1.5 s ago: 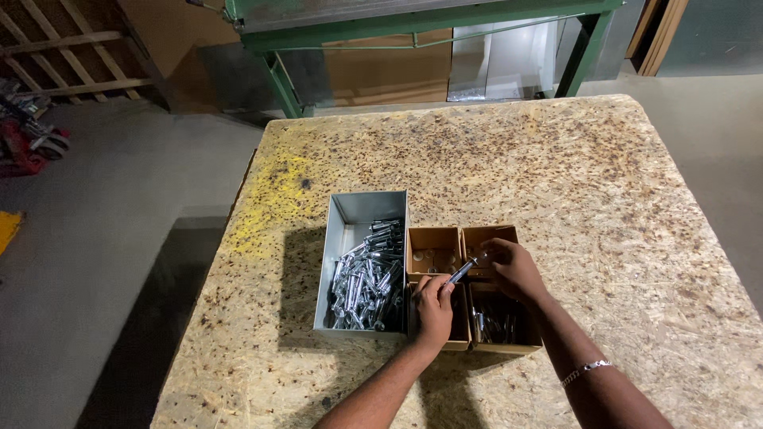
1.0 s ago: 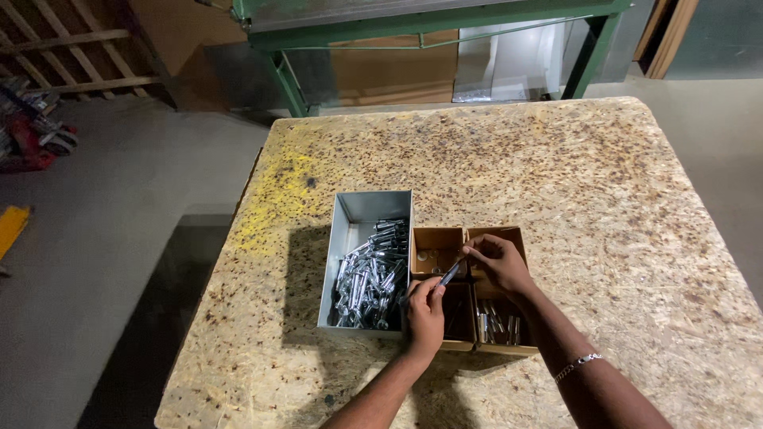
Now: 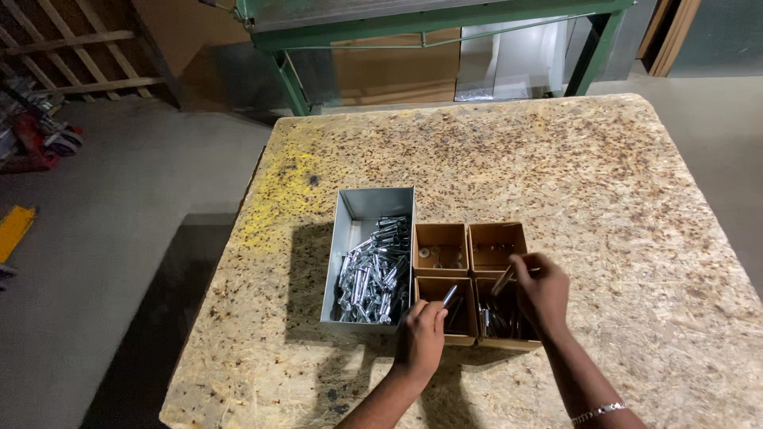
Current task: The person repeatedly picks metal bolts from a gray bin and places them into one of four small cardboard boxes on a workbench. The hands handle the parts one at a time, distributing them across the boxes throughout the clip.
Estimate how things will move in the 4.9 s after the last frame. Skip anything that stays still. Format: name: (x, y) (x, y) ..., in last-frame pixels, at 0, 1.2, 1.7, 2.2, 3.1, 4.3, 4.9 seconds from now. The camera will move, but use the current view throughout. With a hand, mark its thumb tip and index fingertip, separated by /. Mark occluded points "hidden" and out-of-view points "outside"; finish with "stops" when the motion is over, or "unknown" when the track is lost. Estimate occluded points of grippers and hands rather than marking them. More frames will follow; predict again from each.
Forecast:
metal anchor bolt: hidden hidden (451, 276) (474, 279) (473, 270) stops
left hand: (442, 312)/(443, 308) (354, 295)/(356, 289) (444, 288)/(444, 278) (461, 293)/(464, 277) stops
right hand: (512, 261)/(512, 264) (483, 299)/(484, 298) (478, 269)/(475, 270) (484, 265)/(488, 276) (489, 253)/(485, 250) (488, 247)/(482, 244) (483, 251)/(482, 242)

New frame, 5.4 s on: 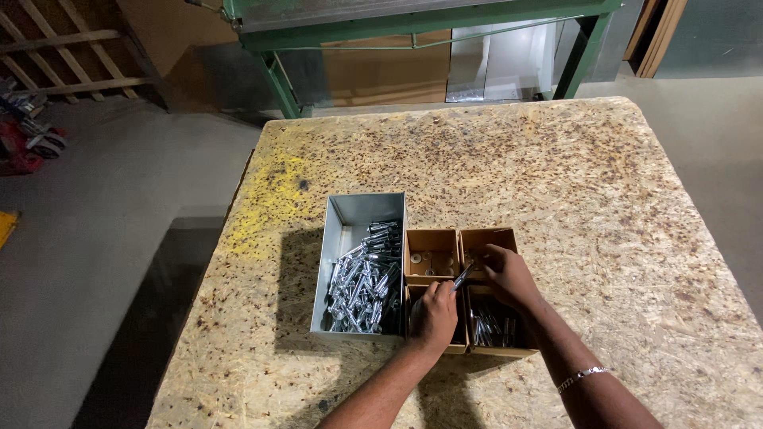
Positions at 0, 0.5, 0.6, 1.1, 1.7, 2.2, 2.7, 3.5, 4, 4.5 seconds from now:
metal anchor bolt: (461, 274) (462, 274) (462, 273) (459, 274) (433, 287) (443, 305) hidden hidden hidden hidden
left hand: (452, 293)/(451, 286) (453, 292)/(451, 286) (455, 291)/(451, 287) (448, 290)/(448, 286) (425, 308)/(425, 299) (436, 324)/(434, 313) (450, 322)/(447, 325) (357, 297)/(357, 287) (359, 296)/(356, 277) (439, 316)/(451, 294)
right hand: (478, 266)/(475, 250) (480, 272)/(472, 249) (476, 275)/(471, 246) (462, 258)/(460, 250) (440, 255)/(441, 246) (499, 258)/(506, 264) (482, 299)/(487, 317) (475, 315)/(474, 306) (475, 301)/(482, 311) (460, 281)/(485, 300)

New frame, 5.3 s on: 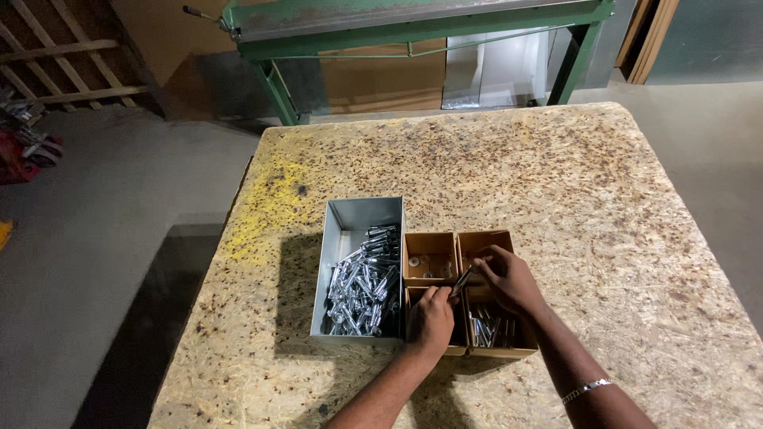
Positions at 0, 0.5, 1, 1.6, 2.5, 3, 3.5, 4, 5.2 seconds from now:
metal anchor bolt: (461, 281) (464, 282) (464, 283) (463, 282) (462, 282) (462, 282) (457, 281) (437, 284) (439, 312)
left hand: (442, 302)/(451, 291) (440, 308)/(451, 292) (441, 308)/(452, 292) (443, 305)/(450, 289) (445, 305)/(450, 290) (444, 304)/(450, 294) (441, 304)/(448, 292) (431, 300)/(431, 287) (434, 330)/(431, 337)
right hand: (473, 262)/(477, 260) (486, 280)/(471, 258) (485, 278)/(481, 251) (484, 276)/(475, 253) (482, 274)/(472, 262) (477, 267)/(472, 254) (476, 263)/(469, 243) (440, 264)/(440, 261) (486, 303)/(484, 296)

